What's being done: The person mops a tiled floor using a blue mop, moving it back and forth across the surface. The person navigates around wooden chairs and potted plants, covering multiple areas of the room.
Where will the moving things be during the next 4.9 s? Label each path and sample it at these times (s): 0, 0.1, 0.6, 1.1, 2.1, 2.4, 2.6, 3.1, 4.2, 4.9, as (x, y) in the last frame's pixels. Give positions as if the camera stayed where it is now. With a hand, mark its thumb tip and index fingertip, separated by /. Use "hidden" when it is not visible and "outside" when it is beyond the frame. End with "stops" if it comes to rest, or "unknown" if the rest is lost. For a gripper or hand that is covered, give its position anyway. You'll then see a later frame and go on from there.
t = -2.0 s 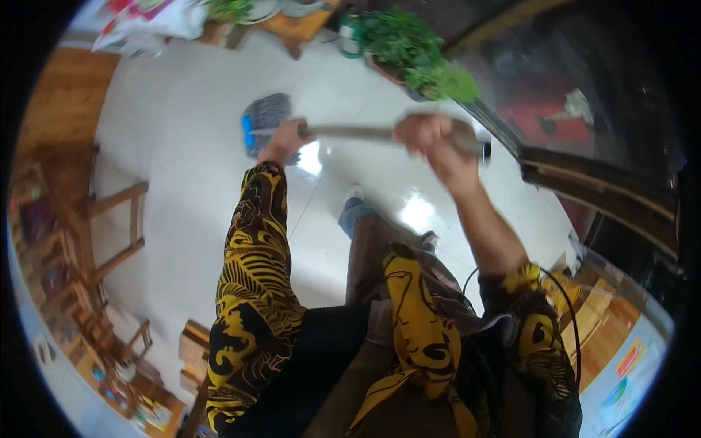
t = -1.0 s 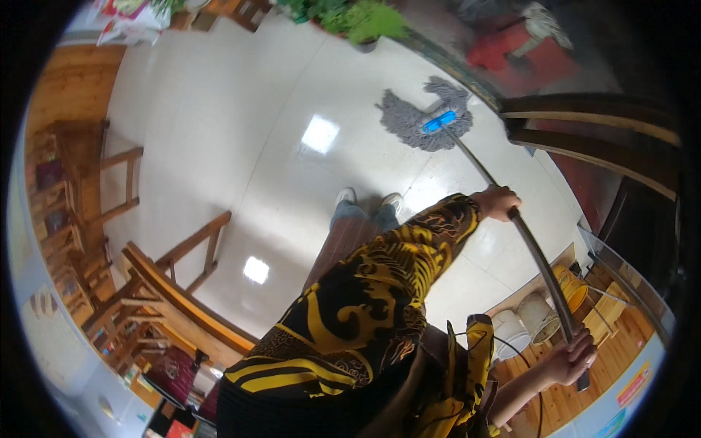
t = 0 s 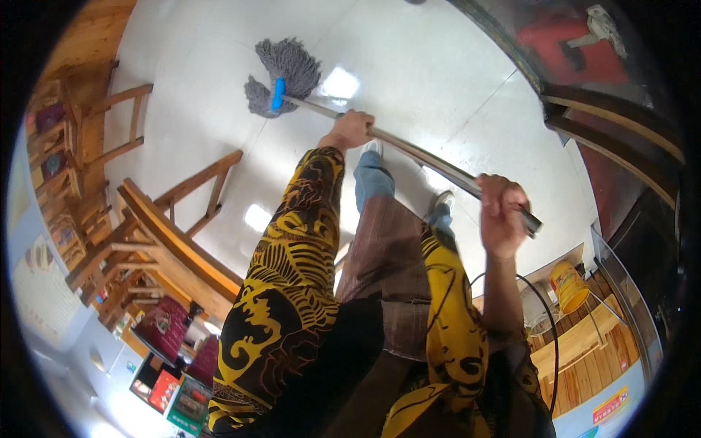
grey string mop with blue clamp and metal handle: (280, 95) (309, 111) (471, 165) (337, 92) (338, 214) (402, 192) (370, 177) (248, 217) (269, 229) (314, 191)
left hand: (375, 134)/(370, 128) (403, 152)/(400, 145) (537, 255)/(536, 250) (458, 152)/(461, 149) (447, 218)/(446, 214) (506, 238)/(507, 233) (494, 212)/(497, 208) (340, 178)/(338, 176) (377, 204)/(378, 200) (480, 225)/(477, 217)
right hand: (516, 201)/(505, 213) (546, 239)/(535, 247) (602, 361)/(592, 368) (569, 270)/(559, 283) (556, 317)/(553, 320) (591, 338)/(582, 346) (591, 318)/(585, 324) (435, 193)/(446, 212) (476, 240)/(477, 247) unknown

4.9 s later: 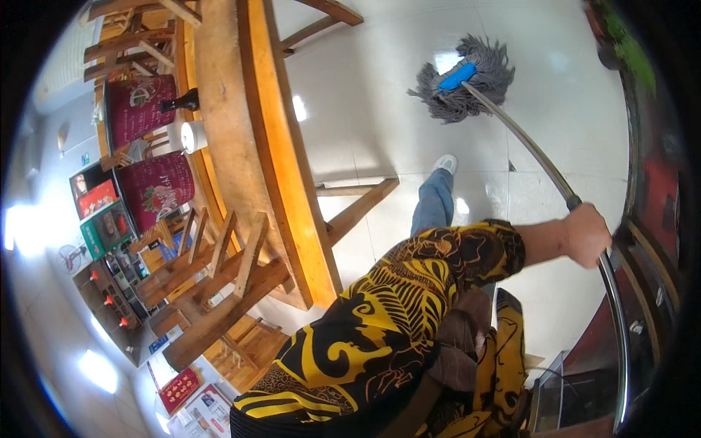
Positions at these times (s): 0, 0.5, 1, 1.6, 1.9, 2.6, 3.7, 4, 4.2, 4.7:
grey string mop with blue clamp and metal handle: (459, 79) (298, 71) (296, 74) (444, 123) (545, 192) (349, 86) (521, 257) (532, 314) (476, 331) (400, 222)
left hand: (586, 252)/(587, 243) (425, 95)/(421, 92) (353, 100)/(349, 92) (546, 247)/(546, 239) (575, 323)/(577, 315) (476, 143)/(476, 140) (548, 338)/(551, 330) (554, 361)/(556, 354) (537, 360)/(539, 352) (461, 224)/(461, 217)

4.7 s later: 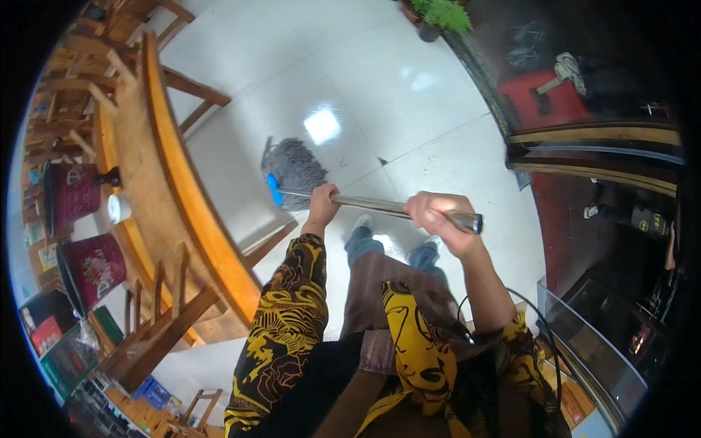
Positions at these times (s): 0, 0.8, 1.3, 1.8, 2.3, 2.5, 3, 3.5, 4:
grey string mop with blue clamp and metal handle: (277, 189) (514, 192) (571, 150) (490, 112) (549, 178) (578, 184) (565, 111) (555, 131) (558, 188)
left hand: (343, 200)/(340, 193) (526, 254)/(525, 252) (536, 197)/(535, 191) (486, 179)/(484, 175) (534, 252)/(531, 249) (558, 251)/(556, 248) (546, 161)/(545, 157) (538, 206)/(536, 205) (532, 266)/(530, 264)
right hand: (434, 209)/(440, 227) (603, 332)/(595, 336) (654, 285)/(646, 290) (592, 237)/(585, 243) (605, 327)/(595, 332) (623, 341)/(615, 341) (622, 222)/(616, 229) (604, 273)/(598, 279) (579, 341)/(573, 344)

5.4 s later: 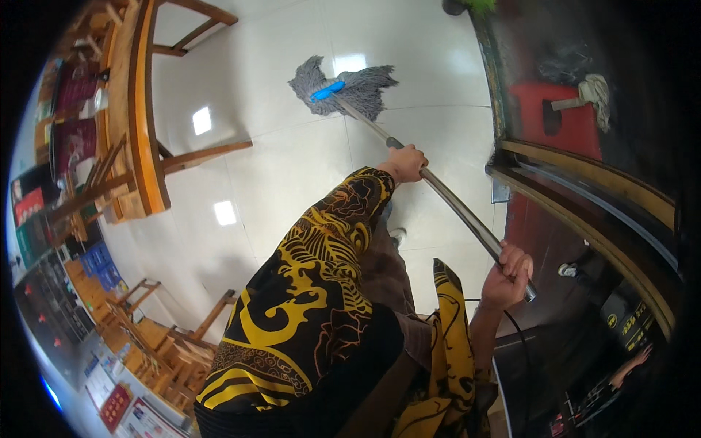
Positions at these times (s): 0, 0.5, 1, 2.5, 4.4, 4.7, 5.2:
grey string mop with blue clamp and metal handle: (329, 93) (326, 219) (266, 274) (322, 189) (507, 263) (494, 317) (475, 341)
left hand: (420, 178)/(421, 171) (434, 252)/(434, 245) (390, 277)/(387, 271) (422, 235)/(420, 231) (457, 305)/(457, 302) (439, 337)/(441, 334) (452, 372)/(453, 367)
right hand: (524, 263)/(514, 276) (517, 355)/(509, 360) outside (466, 384)/(462, 384) (461, 421)/(451, 421) outside outside

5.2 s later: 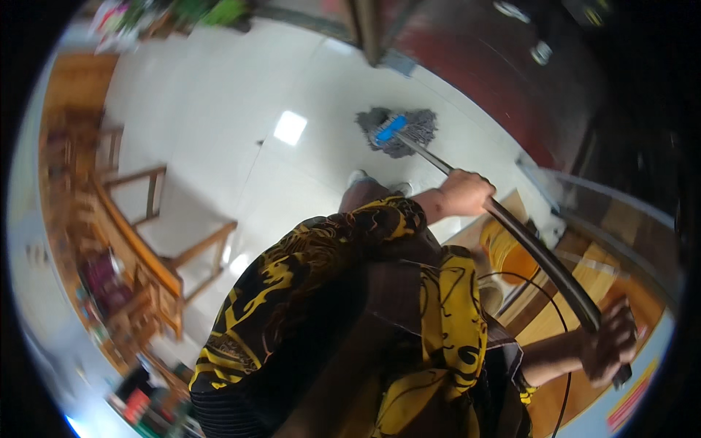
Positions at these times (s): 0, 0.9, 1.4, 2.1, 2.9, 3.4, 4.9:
grey string mop with blue clamp and metal handle: (391, 130) (210, 198) (262, 152) (208, 184) (245, 96) (310, 64) (185, 213)
left hand: (484, 204)/(481, 199) (283, 159)/(279, 157) (375, 126)/(373, 124) (306, 128)/(303, 127) (353, 83)/(350, 83) (417, 98)/(417, 97) (239, 155)/(236, 154)
right hand: (607, 355)/(601, 354) (267, 132)/(284, 141) (451, 113)/(463, 128) (308, 41)/(356, 51) (413, 54)/(422, 68) (518, 119)/(516, 135) (229, 146)/(238, 150)

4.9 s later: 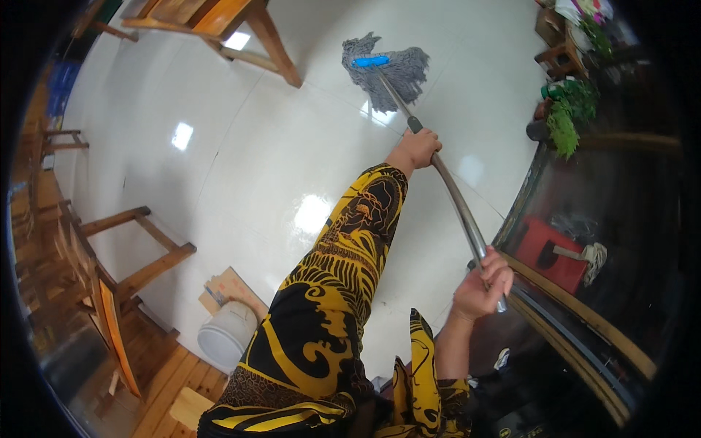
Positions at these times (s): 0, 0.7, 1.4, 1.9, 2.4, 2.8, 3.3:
grey string mop with blue clamp and metal handle: (372, 64) (284, 271) (104, 280) (139, 200) (240, 206) (277, 268) (222, 184)
left hand: (433, 161)/(435, 156) (409, 294)/(406, 288) (228, 257)/(221, 259) (241, 209)/(238, 204) (357, 288)/(359, 284) (403, 360)/(414, 346) unknown
right hand: (503, 277)/(491, 283) (505, 437)/(493, 437) unknown

